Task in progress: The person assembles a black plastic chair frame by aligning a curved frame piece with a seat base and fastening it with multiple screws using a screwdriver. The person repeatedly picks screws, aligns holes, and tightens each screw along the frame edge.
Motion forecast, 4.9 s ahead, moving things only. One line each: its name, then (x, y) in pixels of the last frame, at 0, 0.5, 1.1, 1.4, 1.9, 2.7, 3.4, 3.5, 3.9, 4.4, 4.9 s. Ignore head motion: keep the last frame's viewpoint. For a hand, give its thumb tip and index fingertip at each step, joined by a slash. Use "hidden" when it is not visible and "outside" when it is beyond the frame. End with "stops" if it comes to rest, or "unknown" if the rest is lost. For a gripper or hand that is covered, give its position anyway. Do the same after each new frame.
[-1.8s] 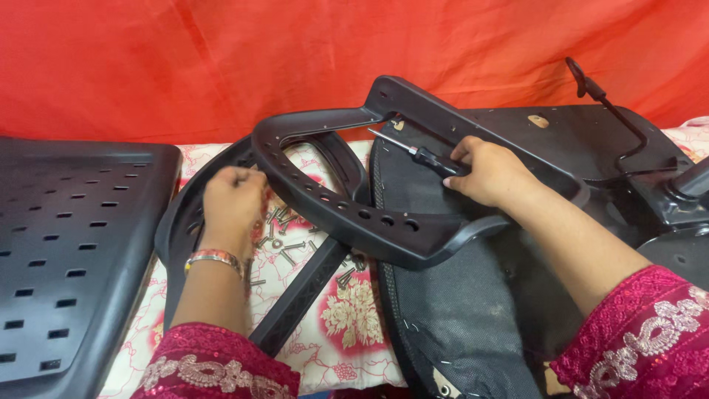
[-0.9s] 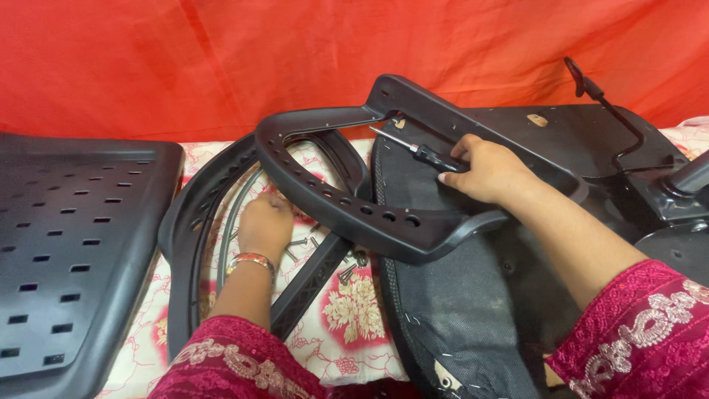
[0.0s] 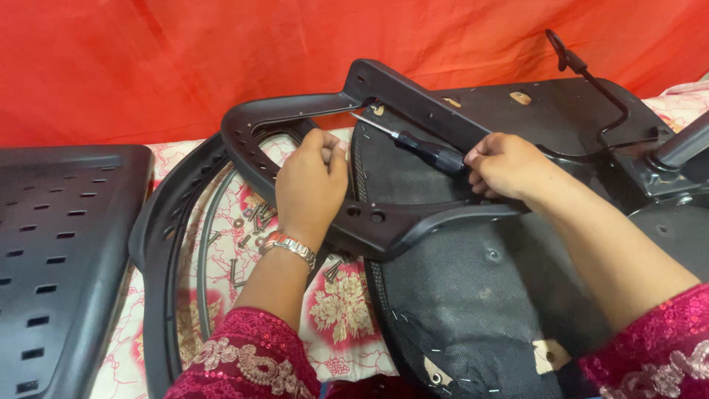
small metal screw: hidden (449, 157) (452, 163) (453, 162) (452, 159) (452, 181) (453, 200) stops
left hand: (342, 148)/(337, 149) (449, 154)/(446, 157) (448, 161)/(446, 161) (450, 159)/(448, 167) (448, 159)/(442, 169) (444, 212)/(425, 205) (447, 210)/(442, 209) stops
right hand: (473, 158)/(468, 165) (459, 155)/(450, 156) (465, 162)/(459, 156) (463, 160)/(456, 156) (461, 155)/(457, 156) (485, 159)/(488, 156) (458, 198)/(460, 194) (460, 200)/(460, 197) (460, 200)/(461, 195) (459, 204)/(464, 195) (456, 176)/(459, 177)

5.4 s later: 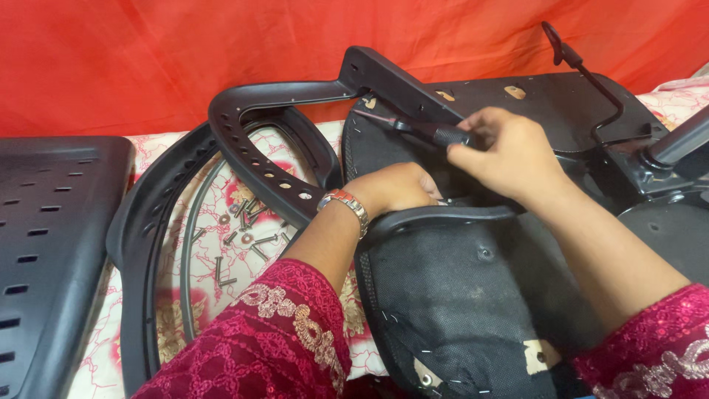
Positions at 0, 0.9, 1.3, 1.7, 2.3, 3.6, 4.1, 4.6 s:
black-handled screwdriver: (419, 130) (527, 114) (539, 133) (534, 139) (529, 140) (521, 131) (519, 131) (512, 128)
right hand: (454, 149)/(465, 130) (555, 82)/(545, 95) (578, 90)/(579, 98) (564, 100)/(575, 96) (548, 103)/(569, 99) (481, 142)/(536, 86) (492, 151)/(518, 103) (478, 145)/(520, 96)

